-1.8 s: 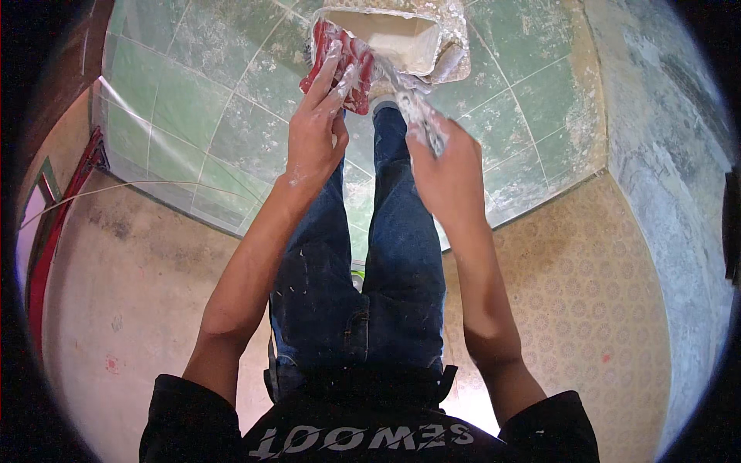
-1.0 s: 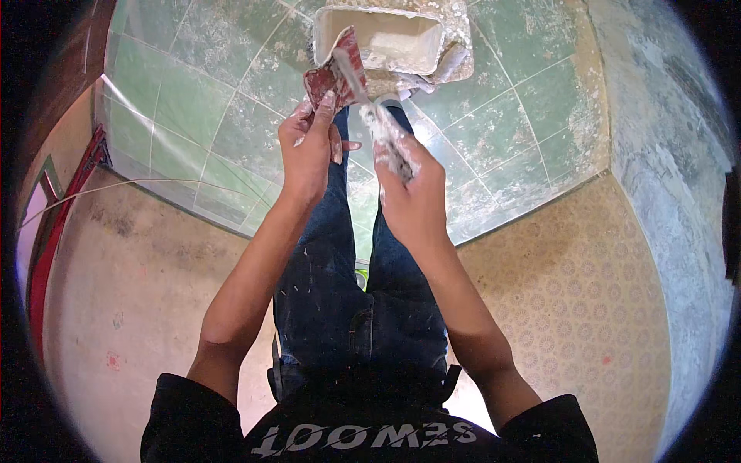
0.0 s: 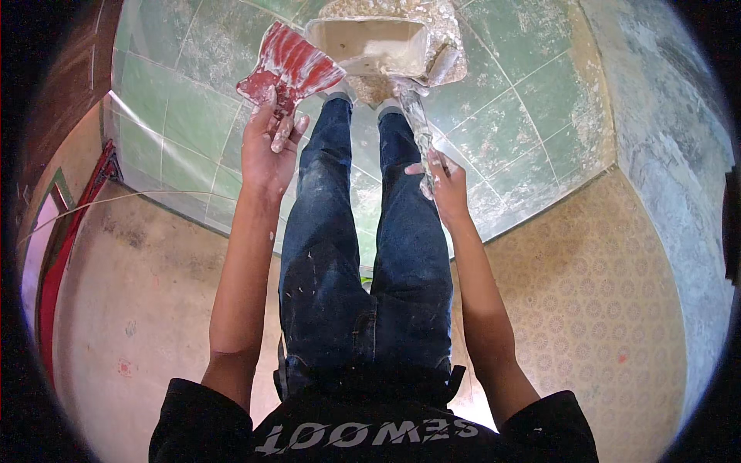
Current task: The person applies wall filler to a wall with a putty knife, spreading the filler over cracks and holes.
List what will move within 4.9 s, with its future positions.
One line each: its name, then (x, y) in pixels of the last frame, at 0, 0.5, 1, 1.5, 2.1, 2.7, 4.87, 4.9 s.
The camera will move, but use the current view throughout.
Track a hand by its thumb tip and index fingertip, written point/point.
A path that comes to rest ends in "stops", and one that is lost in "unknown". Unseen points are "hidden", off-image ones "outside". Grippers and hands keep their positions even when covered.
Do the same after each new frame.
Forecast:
red plastic scraper: (289, 69) (287, 76) (287, 83) (286, 80) (144, 258) (340, 343) (511, 362) (515, 360)
metal putty knife: (419, 133) (432, 84) (419, 43) (415, 34) (415, 34) hidden hidden hidden
left hand: (271, 99)/(282, 97) (269, 107)/(281, 99) (273, 113)/(285, 103) (268, 115)/(282, 106) (145, 283)/(150, 254) (341, 362)/(364, 321) (566, 348)/(571, 339) (567, 345)/(572, 336)
right hand: (429, 151)/(416, 152) (447, 105)/(459, 90) (439, 52)/(442, 27) (447, 51)/(463, 20) (582, 244)/(595, 216) (420, 402)/(439, 392) (505, 365)/(509, 360) (508, 363)/(512, 358)

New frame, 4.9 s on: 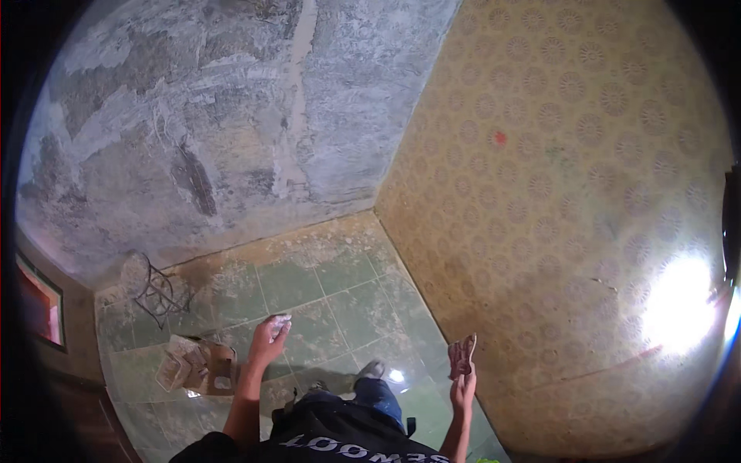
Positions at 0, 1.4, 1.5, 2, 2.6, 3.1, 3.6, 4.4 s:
red plastic scraper: (462, 355) (413, 145) (413, 143) (421, 84) (391, 74) (395, 73) (409, 88) (388, 116)
left hand: (289, 325)/(289, 319) (291, 168)/(289, 167) (290, 167)/(288, 166) (296, 177)/(291, 177) (307, 159)/(301, 161) (306, 150)/(302, 150) (298, 160)/(294, 160) (359, 43)/(363, 31)
right hand: (461, 367)/(459, 360) (415, 148)/(414, 147) (412, 145)/(412, 145) (415, 89)/(421, 85) (391, 87)/(395, 80) (385, 83)/(398, 71) (404, 92)/(408, 88) (388, 121)/(384, 114)

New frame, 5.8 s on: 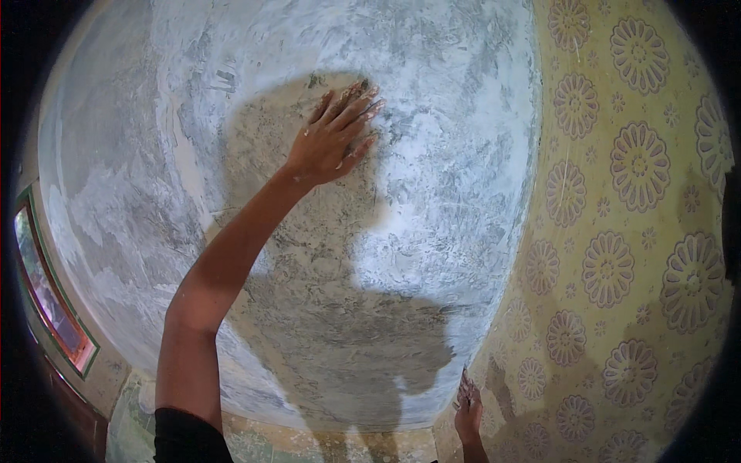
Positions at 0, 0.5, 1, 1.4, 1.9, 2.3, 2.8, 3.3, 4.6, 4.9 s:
red plastic scraper: (464, 387) (463, 387) (459, 385) (455, 380) (450, 380) (458, 380) (455, 379) (469, 391) (482, 392) (476, 388)
left hand: (368, 137)/(374, 106) (377, 136)/(382, 106) (372, 138)/(375, 110) (373, 137)/(380, 106) (371, 145)/(383, 112) (369, 144)/(373, 109) (361, 140)/(378, 112) (315, 81)/(299, 49) (373, 109)/(371, 78) (406, 184)/(427, 162)
right hand: (463, 394)/(469, 380) (461, 394)/(467, 382) (457, 395)/(465, 384) (453, 390)/(461, 377) (451, 389)/(456, 376) (457, 388)/(463, 376) (455, 388)/(461, 377) (467, 397)/(473, 385) (479, 401)/(482, 388) (477, 396)/(481, 384)

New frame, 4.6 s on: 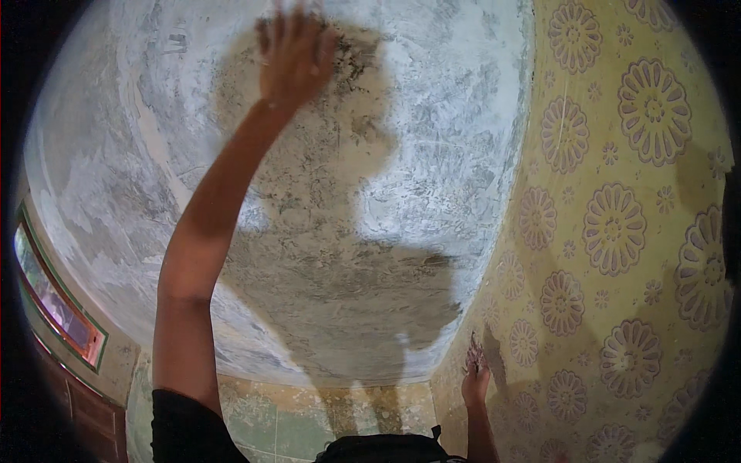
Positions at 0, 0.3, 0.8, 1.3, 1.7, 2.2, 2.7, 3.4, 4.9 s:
red plastic scraper: (474, 352) (468, 347) (470, 351) (471, 356) (472, 271) outside (348, 203) (198, 18) (201, 44)
left hand: (337, 45)/(334, 14) (379, 123)/(402, 98) (370, 136)/(387, 106) (272, 15)/outside (365, 176)/(394, 152) (204, 75)/(207, 43) (193, 82)/(195, 54) (122, 112)/(116, 92) (139, 145)/(132, 123)
right hand: (471, 361)/(474, 347) (468, 356)/(473, 343) (468, 363)/(472, 350) (464, 342)/(468, 328) (469, 295)/(471, 273) (366, 16)/outside (368, 230)/(341, 199) (214, 21)/(215, 12) (210, 51)/(213, 40)

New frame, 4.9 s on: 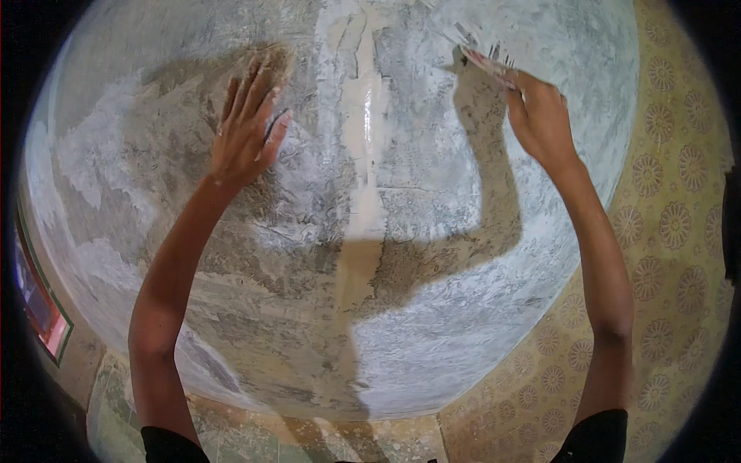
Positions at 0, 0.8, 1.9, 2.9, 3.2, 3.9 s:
red plastic scraper: (490, 67) (488, 78) (465, 229) (466, 388) (480, 415) (346, 438)
left hand: (283, 112)/(286, 74) (259, 133)/(255, 89) (293, 264)/(301, 231) (263, 447)/(264, 430) outside/(291, 460) unknown
right hand: (514, 91)/(503, 76) (514, 96)/(505, 83) (491, 255)/(475, 231) (476, 396)/(470, 390) (486, 418)/(480, 412) (361, 444)/(346, 433)

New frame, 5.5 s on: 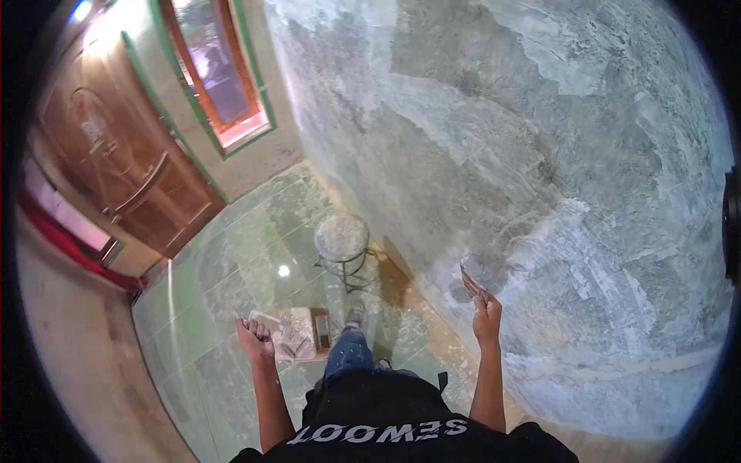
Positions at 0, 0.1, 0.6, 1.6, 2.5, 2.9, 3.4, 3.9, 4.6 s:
red plastic scraper: (472, 285) (488, 286) (517, 281) (607, 284) (630, 365) (591, 317) (616, 370) stops
left hand: (236, 315)/(244, 327) (252, 269)/(260, 282) (341, 178)/(347, 177) (373, 168)/(380, 169) (397, 212)/(398, 209) (427, 241)/(429, 235) (437, 236)/(439, 227) (452, 227)/(452, 221) (458, 236)/(460, 226)
right hand: (474, 295)/(473, 288) (490, 297)/(489, 288) (512, 292)/(518, 280) (596, 284)/(610, 279) (617, 365)/(631, 361) (575, 336)/(595, 325) (603, 372)/(609, 368) stops

